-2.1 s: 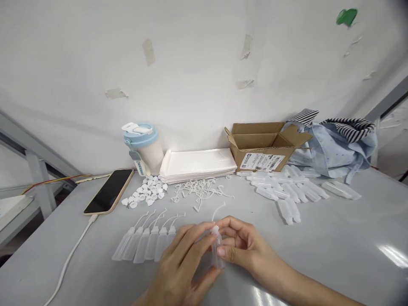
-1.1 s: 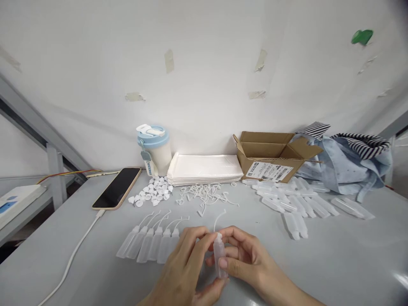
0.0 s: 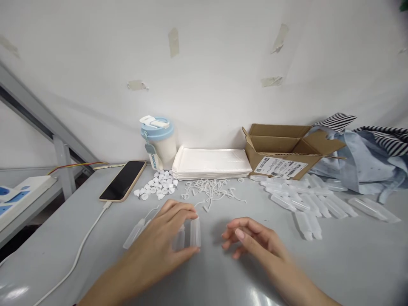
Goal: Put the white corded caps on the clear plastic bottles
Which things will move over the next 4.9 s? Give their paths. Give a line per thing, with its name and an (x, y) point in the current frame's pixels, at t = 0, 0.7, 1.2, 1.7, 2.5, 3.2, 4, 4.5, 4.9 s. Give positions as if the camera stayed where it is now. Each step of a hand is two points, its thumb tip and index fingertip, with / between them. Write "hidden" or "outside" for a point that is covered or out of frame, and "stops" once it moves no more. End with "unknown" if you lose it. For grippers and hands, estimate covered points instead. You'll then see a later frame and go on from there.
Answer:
clear plastic bottle with white corded cap: (195, 232) (187, 241) (191, 238) stops
clear plastic bottle: hidden hidden hidden hidden (272, 200) (226, 252) (233, 238) (234, 232) (235, 234)
white corded cap: hidden hidden hidden (239, 198) (195, 208) (213, 233) (217, 223) (218, 218) (220, 219)
left hand: (194, 244)/(200, 222) (183, 256)/(196, 235) (195, 262)/(200, 226) (219, 246)/(210, 218) (197, 215)/(192, 210) (212, 237)/(213, 240) (215, 261)/(228, 247) (219, 275)/(233, 255) (221, 275)/(234, 258)
right hand: (234, 227)/(225, 232) (234, 227)/(230, 243) (235, 229)/(229, 236) (252, 209)/(246, 206) (282, 205)/(271, 199) (233, 261)/(236, 266) (234, 245)/(230, 230) (237, 237)/(226, 220) (236, 234)/(226, 222)

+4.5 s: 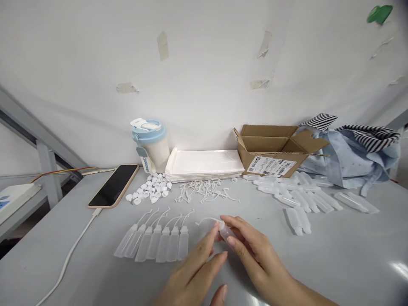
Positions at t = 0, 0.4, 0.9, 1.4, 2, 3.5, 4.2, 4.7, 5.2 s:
clear plastic bottle: (227, 233) (228, 234) (228, 242) (230, 246) (228, 267) (211, 257) (193, 243) stops
white corded cap: (211, 219) (213, 221) (219, 226) (220, 229) (204, 256) (208, 222) (194, 215) stops
left hand: (212, 277)/(226, 256) (215, 277)/(227, 258) (206, 266)/(221, 245) (205, 268)/(223, 251) (215, 272)/(219, 265) (200, 261)/(210, 235) (187, 256)/(196, 230) (188, 258)/(197, 226) (191, 257)/(198, 230)
right hand: (230, 238)/(219, 221) (229, 235)/(219, 223) (227, 247)/(221, 233) (226, 252)/(225, 241) (220, 289)/(223, 261) (222, 256)/(218, 253) (231, 233)/(226, 244) (239, 224)/(232, 230) (271, 183)/(267, 183)

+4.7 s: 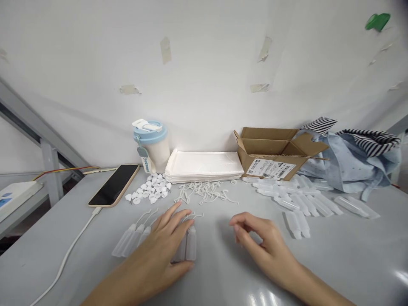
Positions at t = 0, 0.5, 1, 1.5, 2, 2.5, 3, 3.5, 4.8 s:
clear plastic bottle: (303, 224) (303, 224) (303, 224) (303, 224) (303, 224) (303, 224) (304, 224) (254, 203) (223, 230)
white corded cap: (231, 201) (231, 201) (231, 201) (226, 200) (208, 235) (211, 241) (214, 230) (208, 227) (193, 233)
clear plastic bottle: (293, 225) (293, 225) (293, 225) (293, 225) (293, 225) (293, 225) (295, 224) (224, 201) (224, 201)
left hand: (186, 259)/(195, 226) (189, 258)/(196, 231) (188, 258)/(196, 229) (192, 268)/(197, 218) (193, 236)/(209, 221) (197, 243)/(208, 244) (195, 239)/(203, 238) (190, 237)/(196, 237) (197, 239)/(196, 244)
right hand: (237, 226)/(230, 232) (270, 185)/(266, 185) (262, 190)/(258, 189) (236, 215)/(226, 207) (229, 267)/(213, 247) (231, 257)/(218, 242) (292, 205)/(299, 214) (263, 196)/(267, 211) (231, 237)/(219, 225)

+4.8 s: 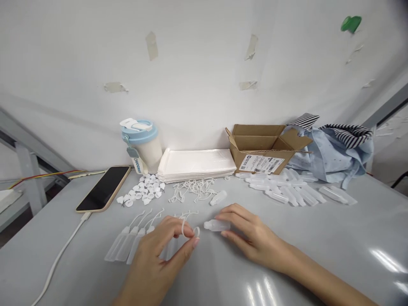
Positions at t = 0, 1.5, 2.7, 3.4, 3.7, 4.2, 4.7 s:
clear plastic bottle: (217, 225) (213, 251) (198, 243) (196, 243) (196, 242) stops
white corded cap: (187, 231) (200, 230) (196, 214) (196, 214) (197, 214) (198, 214) hidden
clear plastic bottle: (218, 198) (218, 198) (218, 198) (215, 199) (215, 199) (215, 201) (224, 210)
left hand: (192, 237)/(191, 242) (200, 250)/(208, 246) (191, 252)/(199, 232) (189, 254)/(199, 234) (189, 253)/(199, 233) (195, 241)/(197, 220) (211, 198)/(211, 192)
right hand: (225, 232)/(213, 222) (219, 266)/(205, 242) (228, 219)/(218, 209) (226, 218)/(213, 201) (226, 218)/(214, 202) (225, 216)/(213, 202) (235, 209)/(220, 208)

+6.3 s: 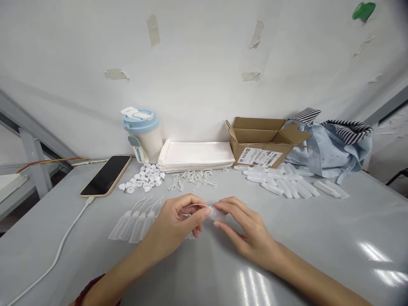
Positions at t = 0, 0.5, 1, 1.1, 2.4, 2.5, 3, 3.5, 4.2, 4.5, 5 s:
clear plastic bottle: (217, 214) (213, 219) (218, 217) (218, 218) (228, 226) (225, 221) (222, 219) (225, 226) (226, 226) (225, 226) (222, 224)
white corded cap: (199, 205) (197, 208) (209, 199) (209, 200) (215, 207) (214, 208) (214, 208) (214, 214) (220, 208) (223, 209) (222, 202)
left hand: (211, 209)/(209, 215) (217, 221)/(211, 219) (219, 230)/(216, 204) (221, 233)/(218, 204) (228, 246)/(234, 230) (228, 247)/(238, 236) (223, 242)/(234, 234) (229, 251)/(240, 243) (219, 242)/(230, 235) (219, 241)/(229, 236) (216, 232)/(227, 231)
right hand: (219, 223)/(212, 208) (219, 232)/(207, 216) (222, 212)/(211, 203) (222, 212)/(210, 204) (220, 215)/(215, 210) (220, 215)/(215, 211) (220, 217)/(215, 213) (219, 212)/(220, 222) (223, 211)/(221, 217) (224, 210)/(220, 218) (225, 212)/(215, 210)

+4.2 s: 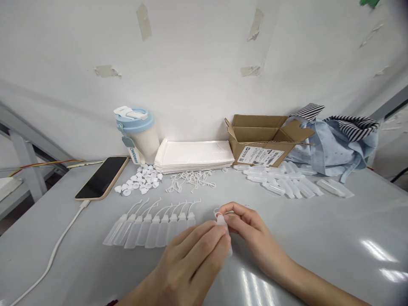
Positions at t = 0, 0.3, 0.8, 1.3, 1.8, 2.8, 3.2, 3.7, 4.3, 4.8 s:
clear plastic bottle: (224, 231) (223, 231) (220, 230) (219, 230) (220, 221) (216, 229) (203, 229) stops
white corded cap: (218, 212) (222, 212) (220, 205) (216, 198) (218, 192) (216, 196) (204, 199) stops
left hand: (217, 249)/(229, 241) (218, 248)/(228, 242) (214, 238)/(225, 237) (215, 241)/(221, 241) (214, 237)/(223, 223) (216, 237)/(222, 215) (202, 240)/(210, 220) (197, 238)/(206, 222) stops
right hand: (221, 214)/(219, 221) (223, 213)/(218, 222) (223, 215)/(213, 213) (223, 223)/(209, 215) (220, 216)/(218, 208) (213, 227)/(218, 207) (225, 203)/(222, 199) (231, 200)/(227, 195) (234, 195)/(231, 190) (238, 190)/(236, 186)

